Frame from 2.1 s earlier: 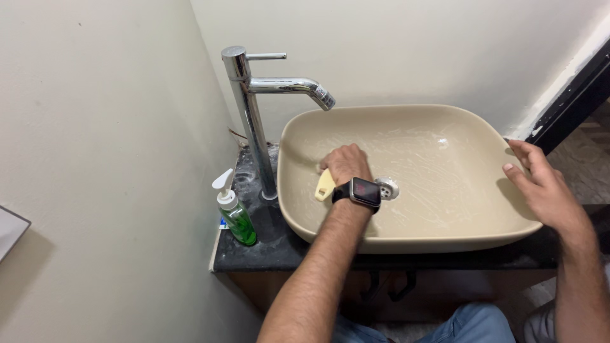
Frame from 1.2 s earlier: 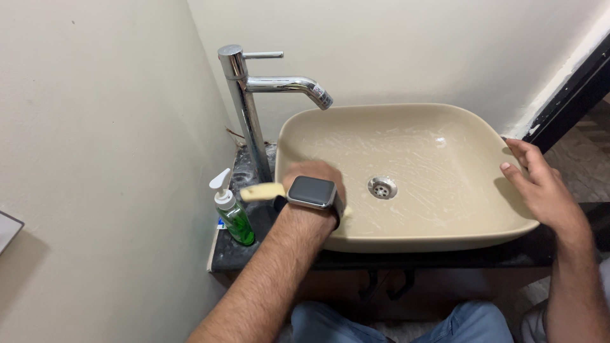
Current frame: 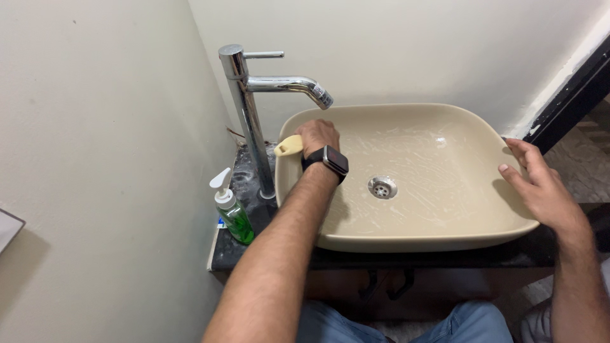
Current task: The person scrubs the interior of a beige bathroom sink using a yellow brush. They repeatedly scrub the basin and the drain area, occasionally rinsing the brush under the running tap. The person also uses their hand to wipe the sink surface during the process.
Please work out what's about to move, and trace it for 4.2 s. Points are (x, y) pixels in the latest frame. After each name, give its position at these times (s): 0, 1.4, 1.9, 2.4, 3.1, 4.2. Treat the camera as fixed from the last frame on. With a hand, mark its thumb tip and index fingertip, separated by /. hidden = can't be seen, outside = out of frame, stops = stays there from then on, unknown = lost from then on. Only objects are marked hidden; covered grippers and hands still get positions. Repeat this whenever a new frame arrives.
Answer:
yellow scrub brush: (305, 143) (297, 139) (295, 174) (325, 189) (339, 184) (368, 193)
left hand: (317, 149)/(313, 139) (303, 162)/(298, 160) (317, 186)/(308, 189) (338, 189)/(339, 189) (344, 187)/(345, 183) (384, 195)/(385, 194)
right hand: (503, 164)/(511, 141) (495, 169)/(507, 142) (495, 169)/(520, 138) (468, 170)/(471, 149) (459, 174)/(514, 123) (467, 171)/(505, 126)

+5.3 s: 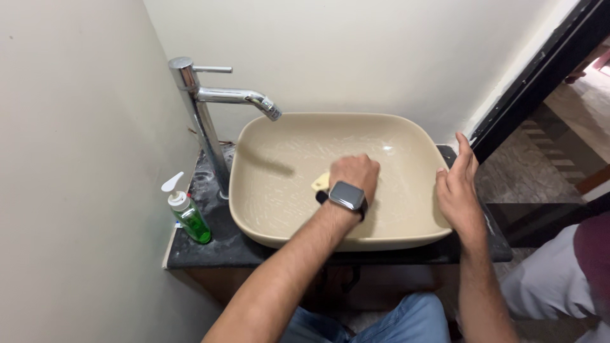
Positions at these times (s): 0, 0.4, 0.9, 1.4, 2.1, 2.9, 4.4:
yellow scrub brush: (343, 175) (348, 167) (350, 198) (358, 201) (381, 173) (377, 174) (343, 158)
left hand: (365, 177)/(365, 179) (366, 168)/(365, 165) (370, 199)/(371, 196) (375, 201)/(377, 204) (394, 176)/(396, 176) (385, 177)/(387, 179) (357, 160)/(358, 160)
right hand: (442, 169)/(463, 134) (453, 176)/(462, 138) (459, 182)/(460, 143) (460, 182)/(456, 145) (458, 184)/(462, 146) (456, 183)/(458, 148) (456, 185)/(451, 152)

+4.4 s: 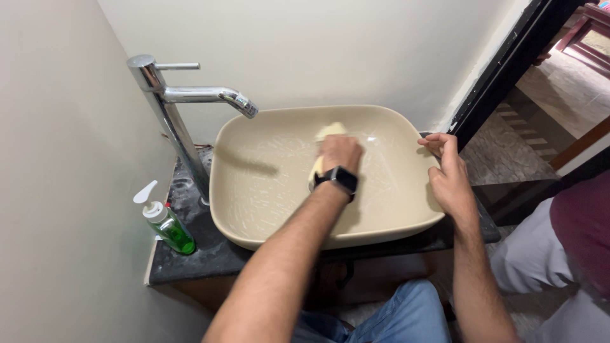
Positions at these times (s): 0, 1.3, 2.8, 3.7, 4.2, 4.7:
yellow scrub brush: (324, 154) (352, 163) (297, 165) (267, 169) (267, 172) (266, 183)
left hand: (339, 155)/(339, 155) (367, 162)/(371, 164) (314, 175)/(314, 171) (282, 176)/(278, 173) (279, 183)/(272, 182) (284, 191)/(283, 187)

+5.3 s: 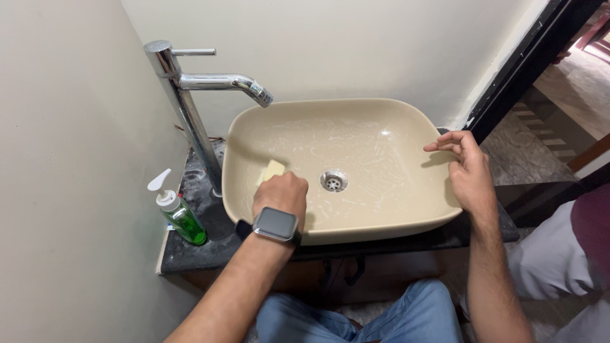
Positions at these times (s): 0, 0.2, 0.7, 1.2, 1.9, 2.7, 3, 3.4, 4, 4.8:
yellow scrub brush: (271, 189) (271, 200) (252, 200) (262, 178) (352, 147) (366, 170) (380, 161) (376, 157) (368, 188) (389, 186)
left hand: (289, 198)/(291, 198) (286, 205)/(290, 205) (265, 197)/(265, 195) (277, 169)/(279, 172) (365, 144)/(368, 148) (367, 172)/(369, 166) (384, 157)/(387, 157) (379, 155)/(381, 154) (367, 191)/(368, 189) (389, 190)/(382, 188)
right hand: (457, 168)/(439, 140) (457, 169)/(439, 140) (446, 161)/(439, 139) (448, 159)/(438, 138) (464, 174)/(461, 137) (463, 167)/(468, 135) (464, 165)/(466, 136) (462, 166)/(463, 136) (460, 165)/(462, 136) (463, 166)/(467, 136)

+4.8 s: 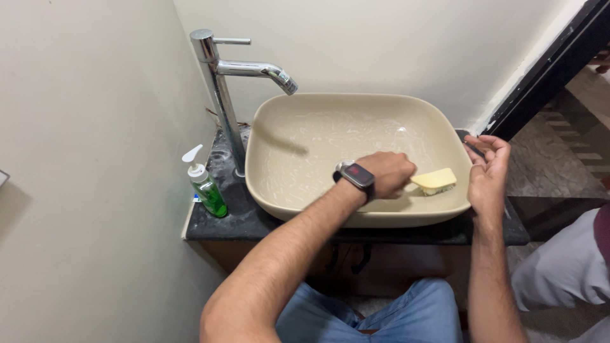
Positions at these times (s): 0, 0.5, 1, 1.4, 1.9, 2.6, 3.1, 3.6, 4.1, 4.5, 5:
yellow scrub brush: (400, 178) (371, 177) (378, 184) (351, 190) (346, 187) (358, 188) (325, 183) (276, 165) (278, 162) (260, 132) (264, 142)
left hand: (399, 182)/(393, 180) (380, 178)/(381, 177) (390, 189)/(383, 185) (359, 192)/(354, 187) (356, 186)/(351, 181) (368, 194)/(363, 187) (348, 195)/(341, 194) (293, 163)/(292, 165) (284, 174)/(281, 175) (273, 136)/(271, 130) (281, 150)/(281, 142)
right hand: (476, 165)/(484, 136) (466, 165)/(476, 138) (467, 164)/(476, 141) (467, 164)/(475, 144) (462, 165)/(471, 143) (466, 165)/(480, 143) (461, 172)/(476, 147) (435, 138)/(454, 113) (428, 138)/(445, 115) stops

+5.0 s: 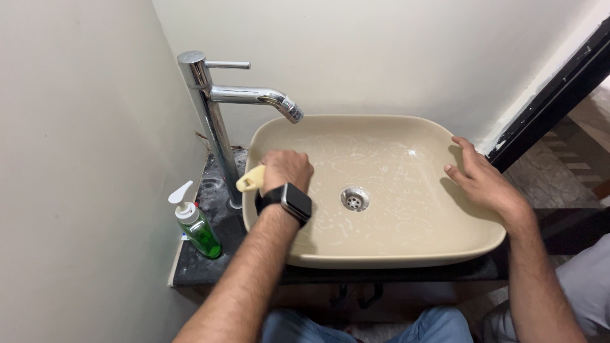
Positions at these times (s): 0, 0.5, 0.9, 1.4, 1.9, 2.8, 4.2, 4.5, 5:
yellow scrub brush: (269, 174) (278, 189) (264, 174) (247, 163) (269, 155) (266, 145) (251, 176) stops
left hand: (287, 183)/(287, 174) (296, 207)/(286, 205) (278, 185)/(271, 191) (268, 178)/(263, 175) (279, 171)/(270, 172) (280, 172)/(277, 164) (268, 180)/(268, 180) (272, 177)/(272, 175) (269, 176)/(269, 176)

